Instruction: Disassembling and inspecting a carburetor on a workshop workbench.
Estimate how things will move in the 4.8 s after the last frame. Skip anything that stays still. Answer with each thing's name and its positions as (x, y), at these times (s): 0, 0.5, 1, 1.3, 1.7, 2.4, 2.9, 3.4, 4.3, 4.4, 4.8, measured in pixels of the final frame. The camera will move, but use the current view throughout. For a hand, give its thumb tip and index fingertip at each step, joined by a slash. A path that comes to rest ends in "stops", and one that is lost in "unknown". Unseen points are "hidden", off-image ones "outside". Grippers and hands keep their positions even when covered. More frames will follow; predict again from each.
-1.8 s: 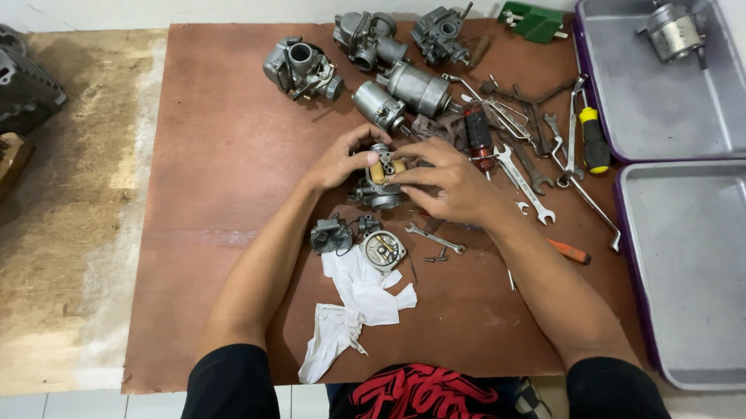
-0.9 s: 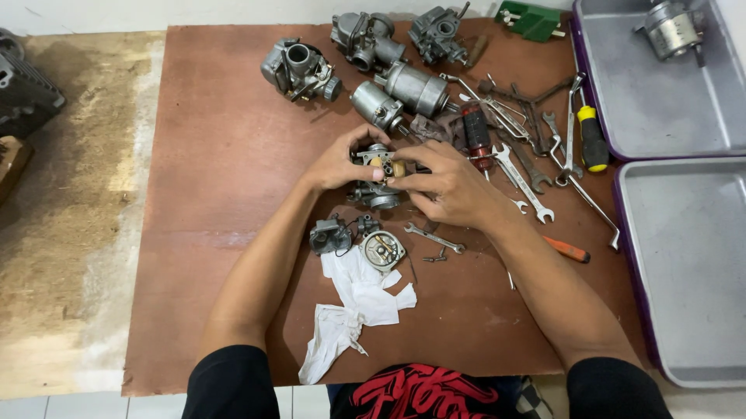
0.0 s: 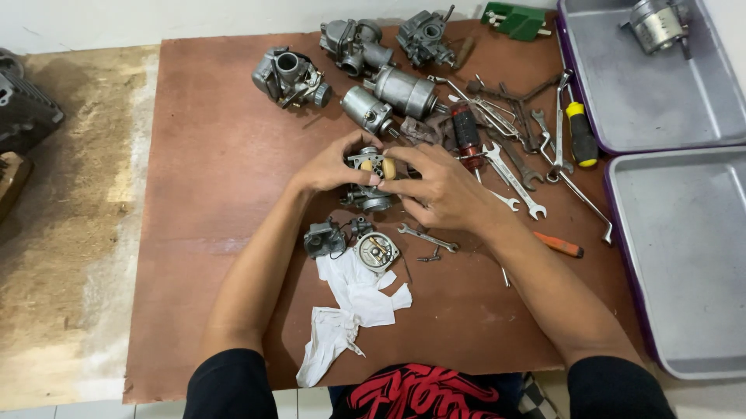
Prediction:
right hand: (402, 192)/(382, 188) (403, 189)/(383, 183) (401, 189)/(386, 183) (405, 189)/(385, 185) (407, 237)/(405, 229) (376, 262)/(384, 257) (372, 265)/(371, 258) (408, 185)/(408, 177) (402, 185)/(405, 175) stops

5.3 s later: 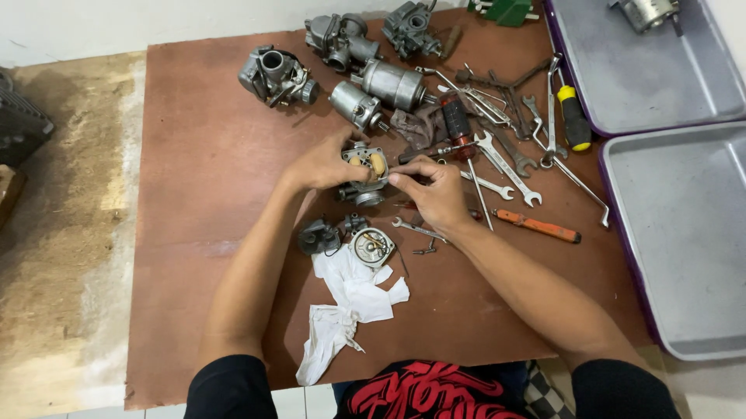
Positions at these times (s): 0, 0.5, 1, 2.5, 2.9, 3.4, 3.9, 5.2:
tan carburetor float: (368, 163) (367, 164) (368, 164) (364, 166) (368, 166) (357, 173) stops
left hand: (367, 178)/(363, 145) (367, 178)/(362, 146) (369, 177)/(363, 144) (371, 178)/(363, 146) (375, 168)/(368, 147) (335, 118)/(368, 141) (310, 108)/(356, 129) (325, 114)/(355, 131)
right hand: (386, 179)/(390, 170) (386, 180)/(384, 176) (386, 182)/(385, 175) (377, 185)/(379, 182) (397, 174)/(392, 158) (389, 186)/(385, 154) (396, 187)/(386, 162) (368, 236)/(367, 227)

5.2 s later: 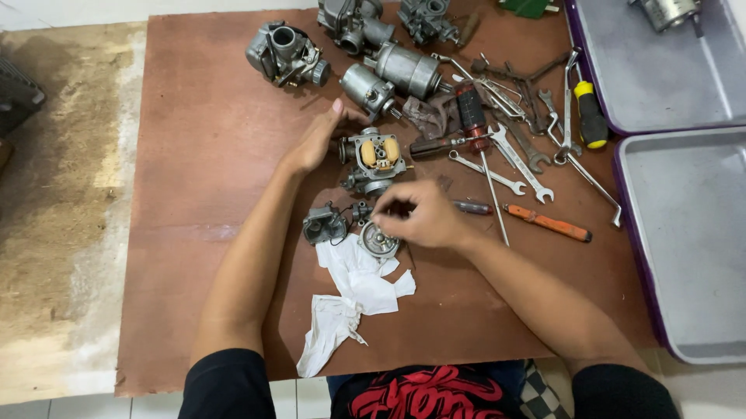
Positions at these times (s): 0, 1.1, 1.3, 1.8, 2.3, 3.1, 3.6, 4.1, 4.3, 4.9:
brass jet tube: (375, 223) (422, 181) (419, 186) (455, 357) (380, 153) (375, 155) stops
left hand: (338, 97)/(366, 117) (364, 102)/(367, 113) (361, 101)/(366, 112) (336, 110)/(363, 129) (354, 102)/(364, 116) (356, 101)/(369, 114) (349, 102)/(366, 123) (360, 104)/(367, 118) stops
right hand: (378, 222)/(377, 213) (430, 174)/(422, 163) (429, 179)/(425, 167) (510, 372)/(505, 364) (392, 150)/(382, 147) (383, 155)/(388, 148) (382, 154)/(383, 152) (371, 158)/(378, 144) (376, 157)/(384, 150) (376, 159)/(391, 154)

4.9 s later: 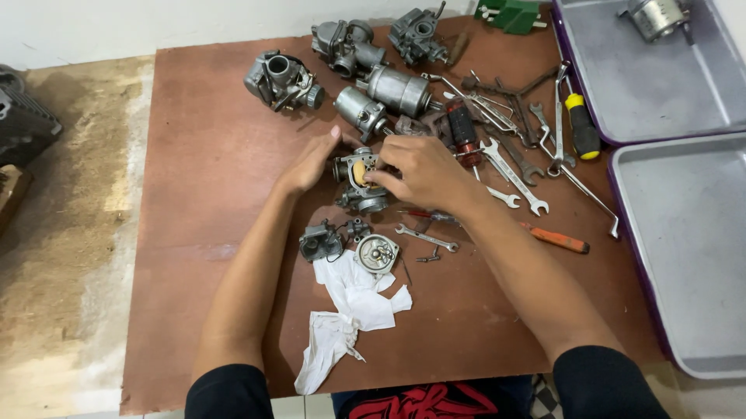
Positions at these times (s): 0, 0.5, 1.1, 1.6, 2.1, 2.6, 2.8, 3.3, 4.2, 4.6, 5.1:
small silver combination wrench: (425, 237) (425, 237) (425, 237) (425, 237) (425, 237) (425, 237) (425, 237) (412, 232) (383, 150) (374, 153) (360, 153)
left hand: (359, 122)/(363, 136) (357, 123)/(362, 136) (352, 127)/(361, 134) (359, 124)/(360, 136) (349, 127)/(361, 134) (354, 125)/(361, 135) (356, 125)/(361, 136) (354, 125)/(362, 134) (344, 127)/(357, 138) (335, 132)/(356, 146) (338, 133)/(353, 153)
right hand: (372, 175)/(386, 169) (375, 176)/(379, 172) (374, 173)/(379, 169) (371, 175)/(377, 172) (371, 175)/(374, 172) (399, 166)/(396, 160) (418, 205)/(416, 201) (414, 242)/(425, 229) (392, 152)/(387, 151) (389, 158)/(378, 153) (376, 159)/(367, 157)

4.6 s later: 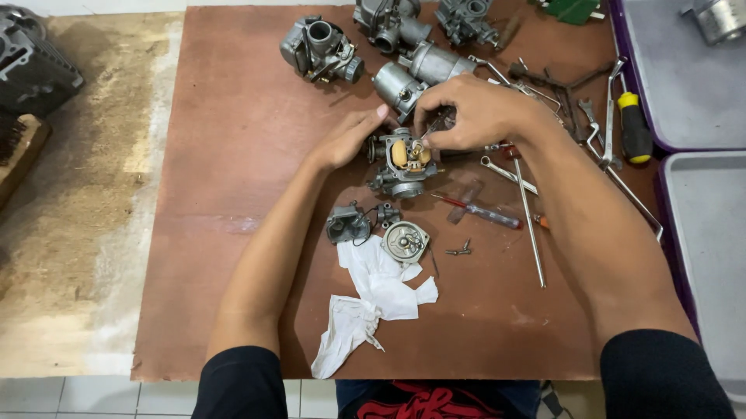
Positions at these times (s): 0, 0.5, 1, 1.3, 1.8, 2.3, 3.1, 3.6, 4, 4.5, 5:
small silver combination wrench: (427, 135) (412, 133) (409, 132) (413, 132) (439, 133) (444, 136) (455, 135) (447, 139) stops
left hand: (381, 110)/(396, 127) (383, 111)/(393, 134) (382, 114)/(393, 130) (382, 114)/(394, 131) (391, 116)/(394, 136) (392, 118)/(394, 136) (389, 117)/(396, 132) (389, 117)/(396, 131) (390, 117)/(394, 134) (393, 127)/(397, 136) (382, 187)/(402, 130)
right hand: (436, 142)/(424, 136) (422, 141)/(411, 139) (417, 142)/(407, 141) (421, 139)/(406, 141) (445, 145)/(435, 133) (444, 144)/(438, 133) (461, 156)/(440, 88) (421, 189)/(442, 132) (421, 185)/(445, 139) (426, 180)/(445, 139) (421, 184)/(448, 138)

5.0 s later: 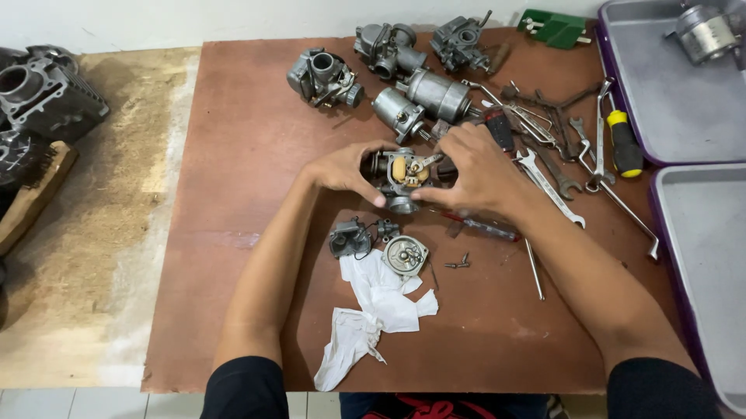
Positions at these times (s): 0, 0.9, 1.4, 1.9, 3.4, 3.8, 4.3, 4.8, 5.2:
left hand: (378, 204)/(397, 150) (390, 206)/(397, 152) (398, 208)/(397, 154) (403, 209)/(395, 158) stops
right hand: (414, 200)/(439, 156) (437, 162)/(436, 153) (435, 161)/(433, 152) (437, 167)/(433, 153) (433, 164)/(434, 156) (426, 197)/(430, 144) (421, 190)/(433, 140) (422, 192)/(439, 155) (421, 194)/(440, 166)

